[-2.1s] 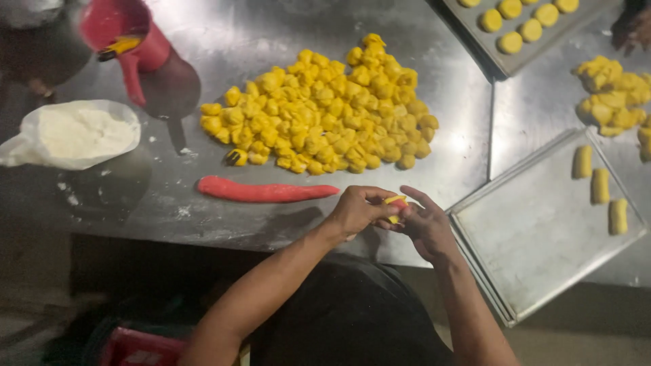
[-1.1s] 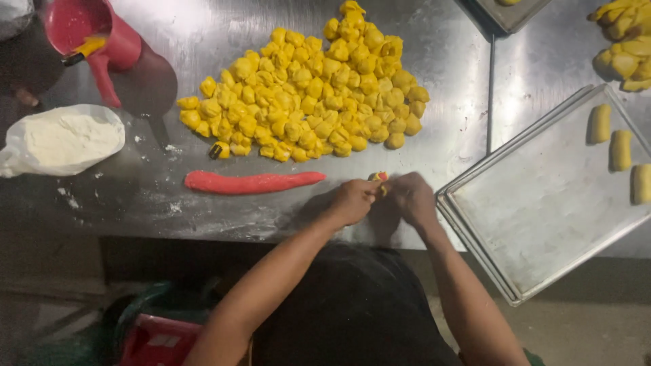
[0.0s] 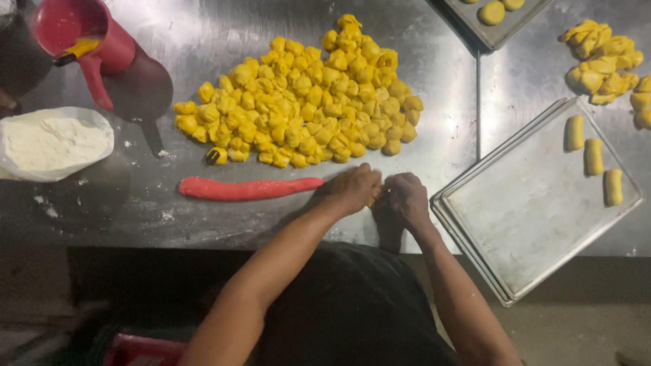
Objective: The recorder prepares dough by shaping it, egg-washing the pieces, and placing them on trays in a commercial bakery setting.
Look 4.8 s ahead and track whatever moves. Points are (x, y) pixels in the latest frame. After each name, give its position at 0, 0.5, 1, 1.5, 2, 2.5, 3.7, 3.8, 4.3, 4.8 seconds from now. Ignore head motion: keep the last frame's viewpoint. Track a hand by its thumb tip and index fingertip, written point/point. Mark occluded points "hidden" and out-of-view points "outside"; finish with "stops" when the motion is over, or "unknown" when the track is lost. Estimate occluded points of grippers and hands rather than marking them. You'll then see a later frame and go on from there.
red dough rope: (249, 190) (249, 190) (249, 190) (249, 190) (249, 190) (249, 190) (249, 190) (249, 190) (249, 190) (196, 228)
yellow dough piece: (374, 197) (374, 197) (374, 189) (384, 199) (398, 200) (502, 200) (544, 164) stops
yellow dough piece: hidden hidden hidden hidden hidden hidden (432, 145) (429, 142) (334, 211) (181, 250)
left hand: (378, 192)/(377, 186) (371, 196)/(374, 186) (367, 196)/(372, 186) (297, 220)/(286, 211) (259, 225)/(251, 222) (305, 227)/(301, 223) (341, 261)/(332, 260) (335, 266)/(326, 264) (322, 217)/(322, 200) (178, 251)/(175, 237)
right hand: (389, 192)/(387, 183) (390, 200)/(385, 188) (381, 200)/(376, 184) (363, 213)/(389, 181) (365, 217)/(387, 187) (527, 211)/(511, 197) (440, 138)/(445, 124) (435, 128)/(435, 121) (357, 191)/(354, 190) (252, 246)/(258, 204)

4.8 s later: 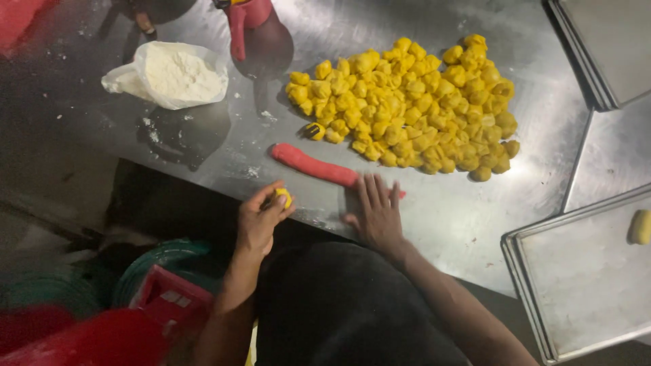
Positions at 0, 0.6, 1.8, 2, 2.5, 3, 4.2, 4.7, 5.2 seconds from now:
red dough rope: (334, 173) (316, 161) (343, 159) stops
yellow dough piece: (283, 197) (295, 183) (388, 178) (437, 192) (439, 196) (441, 175) (451, 191) (454, 200) (442, 197)
small red dough piece: hidden hidden (441, 196) (446, 198) (443, 201) (444, 174) (455, 186) (458, 192) (452, 198)
left hand: (284, 196)/(282, 183) (293, 190)/(292, 176) (388, 186)/(391, 175) (440, 206)/(445, 188) (441, 202)/(438, 190) (432, 193)/(444, 182) (434, 209)/(443, 195) (443, 219)/(455, 192) (446, 187)/(447, 186)
right hand: (345, 212)/(362, 174) (386, 181)/(386, 166) (443, 208)/(442, 193) (454, 203)/(453, 192) (452, 207)/(456, 197) (449, 186)/(451, 180) (467, 202)/(468, 183) (460, 216)/(468, 196) (462, 195)/(461, 185)

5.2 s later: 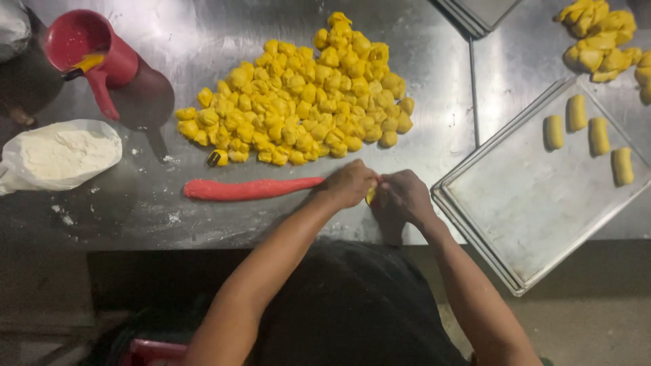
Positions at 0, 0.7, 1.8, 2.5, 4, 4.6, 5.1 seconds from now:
red dough rope: (252, 189) (252, 189) (252, 189) (252, 189) (252, 189) (252, 189) (224, 229)
yellow dough piece: (371, 193) (371, 194) hidden (392, 211) (567, 191) stops
small black cutter: (214, 159) (214, 159) (214, 159) (214, 159) (214, 159) (214, 159) (188, 211)
left hand: (371, 183)/(373, 181) (372, 199)/(373, 184) (357, 217)/(346, 203) (253, 232)/(248, 233) (299, 234)/(294, 234) (255, 244)/(249, 243) (245, 239)/(238, 212)
right hand: (387, 187)/(384, 177) (390, 193)/(384, 182) (380, 233)/(373, 209) (366, 231)/(387, 197) (495, 163)/(502, 159) (347, 197)/(334, 201) (260, 241)/(253, 211)

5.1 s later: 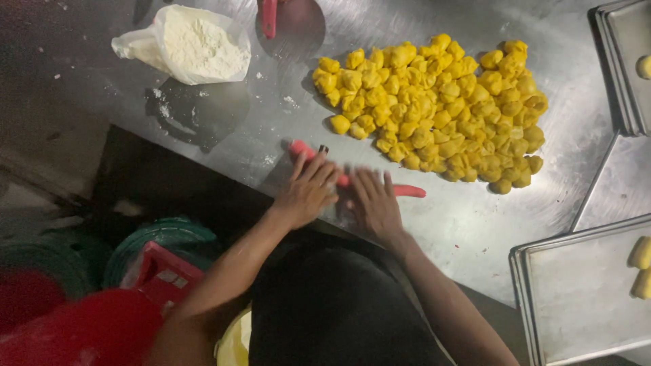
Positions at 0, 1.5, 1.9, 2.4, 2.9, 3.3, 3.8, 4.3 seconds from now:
red dough rope: (348, 181) (174, 217) (176, 223) (128, 240) outside outside outside (334, 266)
left hand: (337, 196)/(340, 166) (235, 210)/(232, 204) (238, 210)/(238, 185) (226, 212)/(231, 191) (166, 291)/(163, 279) (131, 329)/(131, 319) (265, 257)/(272, 244) (406, 203)/(415, 161)
right hand: (347, 203)/(353, 171) (259, 209)/(258, 192) (262, 227)/(256, 198) (230, 220)/(233, 211) (249, 191)/(248, 183) (193, 218)/(193, 210) (397, 262)/(402, 259) (503, 325)/(502, 310)

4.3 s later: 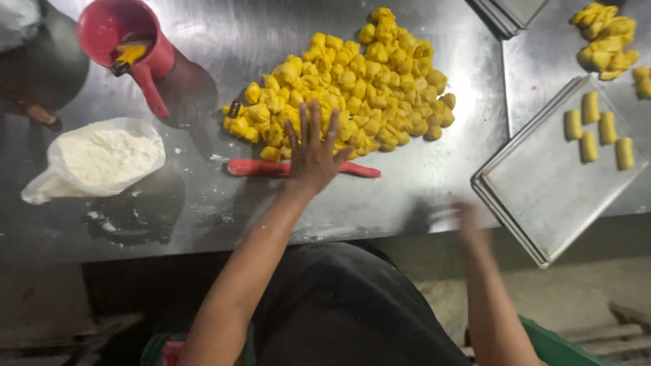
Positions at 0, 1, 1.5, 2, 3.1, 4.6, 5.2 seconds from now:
red dough rope: (303, 169) (326, 196) (333, 205) (343, 213) (317, 201) (321, 205) (301, 188)
yellow dough piece: (271, 154) (271, 154) (271, 154) (271, 154) (327, 233) (335, 203) (453, 175)
small red dough piece: hidden hidden hidden hidden hidden (315, 193) (424, 178)
left hand: (351, 152)/(338, 114) (352, 183)/(334, 155) (355, 191)/(347, 160) (336, 214)/(333, 204) (283, 242)/(277, 232) (312, 199)/(309, 185) (419, 175)/(420, 169)
right hand: (474, 210)/(468, 201) (353, 163)/(360, 136) (375, 135)/(365, 128) (395, 208)/(391, 195) (380, 183)/(367, 177) (386, 180)/(387, 175) (432, 175)/(422, 171)

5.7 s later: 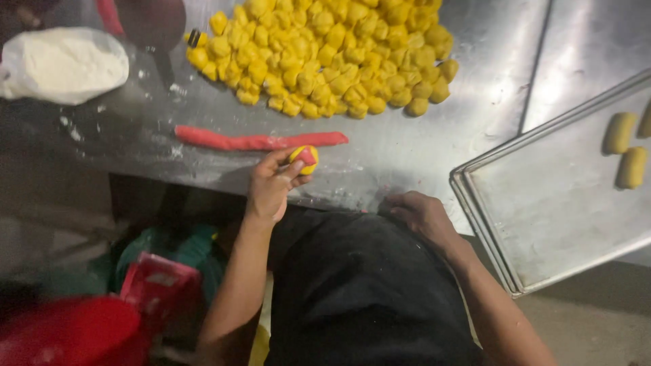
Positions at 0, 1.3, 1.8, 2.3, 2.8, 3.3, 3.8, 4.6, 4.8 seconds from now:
yellow dough piece: (304, 160) (424, 181) (413, 177) (409, 175) (418, 177) hidden hidden (410, 176) (414, 179)
small red dough piece: (306, 157) (426, 179) (417, 178) (409, 177) hidden hidden hidden hidden hidden
left hand: (300, 163)/(302, 150) (425, 183)/(428, 172) (416, 180)/(410, 177) (405, 176)/(399, 177) (387, 193)/(394, 182) (385, 195)/(386, 190) (421, 191)/(422, 178) (416, 168)/(413, 160) (413, 171)/(415, 164)
right hand: (393, 213)/(390, 200) (427, 182)/(428, 178) (418, 183)/(420, 183) (415, 183)/(419, 177) (426, 140)/(438, 132) (419, 153)/(434, 127) (432, 173)/(444, 158) (426, 170)/(425, 161) (431, 172)/(427, 163)

